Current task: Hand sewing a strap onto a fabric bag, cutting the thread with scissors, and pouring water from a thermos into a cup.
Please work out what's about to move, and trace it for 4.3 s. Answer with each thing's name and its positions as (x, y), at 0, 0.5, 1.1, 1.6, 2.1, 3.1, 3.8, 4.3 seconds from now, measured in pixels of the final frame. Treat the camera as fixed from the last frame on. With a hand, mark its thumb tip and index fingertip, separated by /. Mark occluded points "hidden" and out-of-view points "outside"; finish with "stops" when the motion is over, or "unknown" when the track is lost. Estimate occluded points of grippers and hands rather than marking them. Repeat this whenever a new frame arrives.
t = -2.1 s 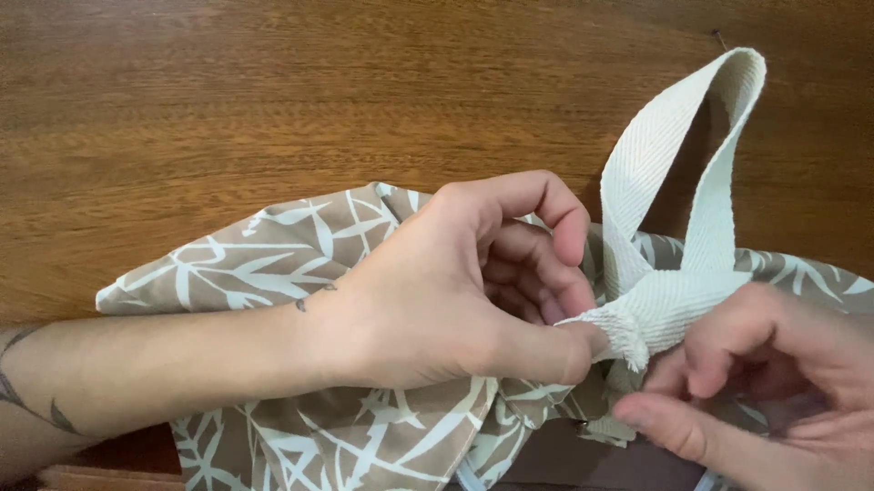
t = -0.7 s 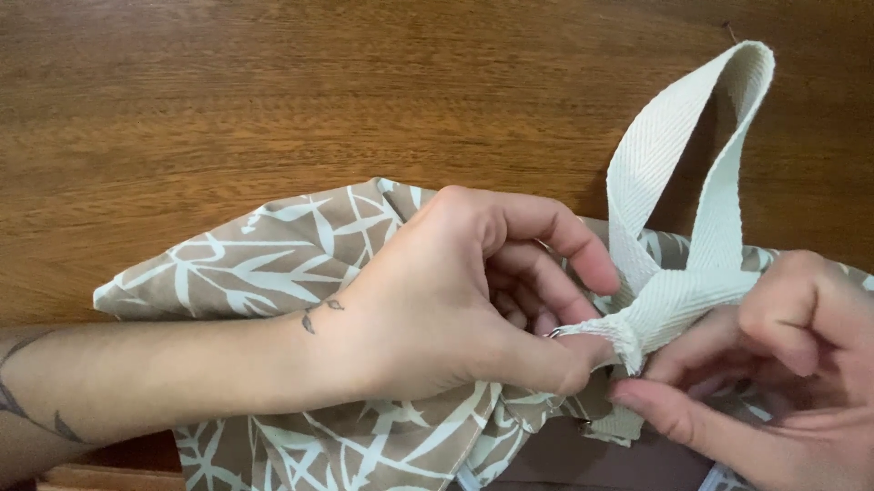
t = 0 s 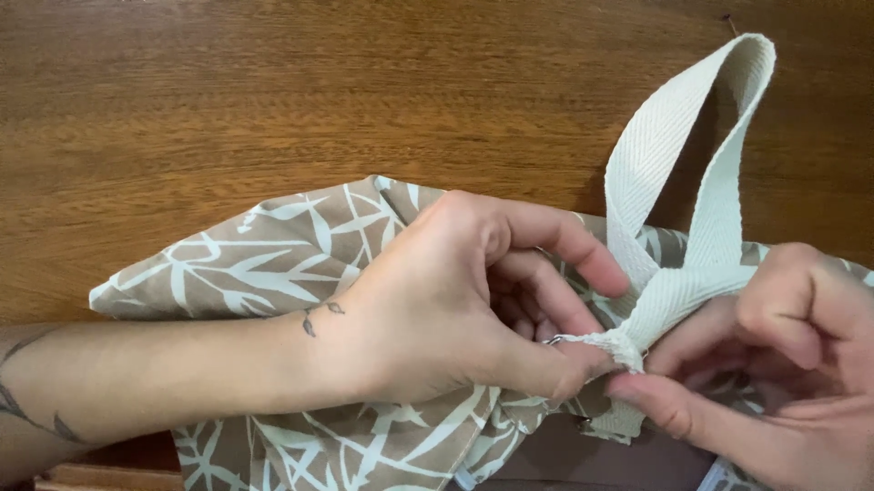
leaf-print fabric bag with cream strap: (512, 402) (508, 402) (512, 406) (508, 416) (505, 416) (518, 377) (525, 415) (534, 412)
sewing needle: hidden hidden (653, 363) (630, 378) (618, 370) hidden hidden hidden
left hand: (604, 373)/(620, 303) (605, 375)/(615, 307) (602, 376)/(581, 288) (572, 383)/(587, 315) (566, 384)/(580, 317) (601, 386)/(612, 316) (574, 361)/(601, 304) (560, 365)/(603, 317)
right hand: (626, 392)/(782, 366) (626, 393)/(768, 369) (635, 401)/(741, 378) (621, 414)/(723, 387) (608, 398)/(733, 384) (625, 377)/(716, 371) (602, 366)/(708, 379) (616, 376)/(640, 357)

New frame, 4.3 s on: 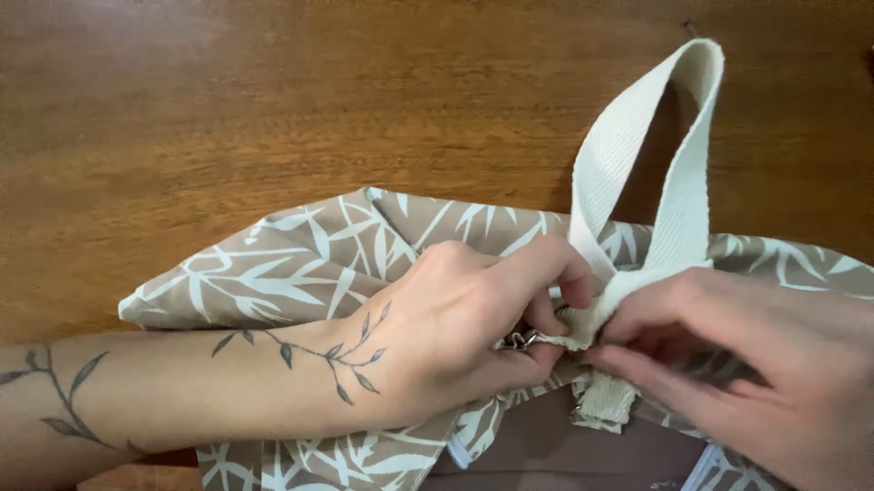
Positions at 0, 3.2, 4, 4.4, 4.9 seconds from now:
leaf-print fabric bag with cream strap: (519, 396) (503, 382) stops
black-handled scissors: hidden (751, 348) outside outside outside
left hand: (538, 350)/(571, 303) (632, 350)/(616, 346) (603, 243)/(602, 264) (614, 267)/(601, 288) (629, 301)/(624, 305)
right hand: (590, 359)/(611, 340) (754, 475)/(855, 450) outside outside (622, 313)/(639, 285)

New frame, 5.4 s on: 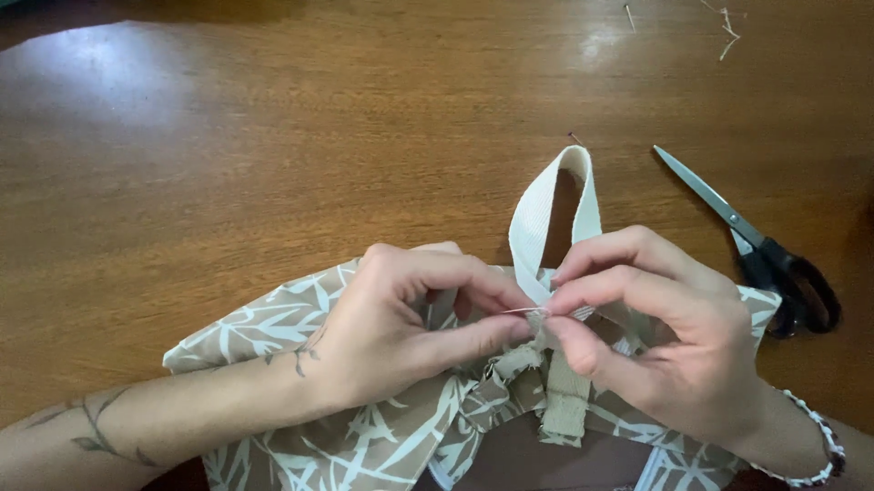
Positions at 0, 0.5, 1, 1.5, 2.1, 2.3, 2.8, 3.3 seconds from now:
piece of cream thread: (526, 311) (528, 314) (525, 313) (546, 298) (811, 183) outside outside outside
left hand: (525, 335)/(530, 312) (532, 343)/(525, 326) (529, 338)/(523, 324) (523, 331)/(515, 326) (515, 307)/(513, 306) (504, 307)/(498, 303) (510, 231)/(508, 223) outside
right hand: (549, 321)/(550, 313) (560, 310)/(562, 314) (540, 317)/(542, 317) (574, 301)/(568, 299) (849, 204)/(848, 208) outside outside outside

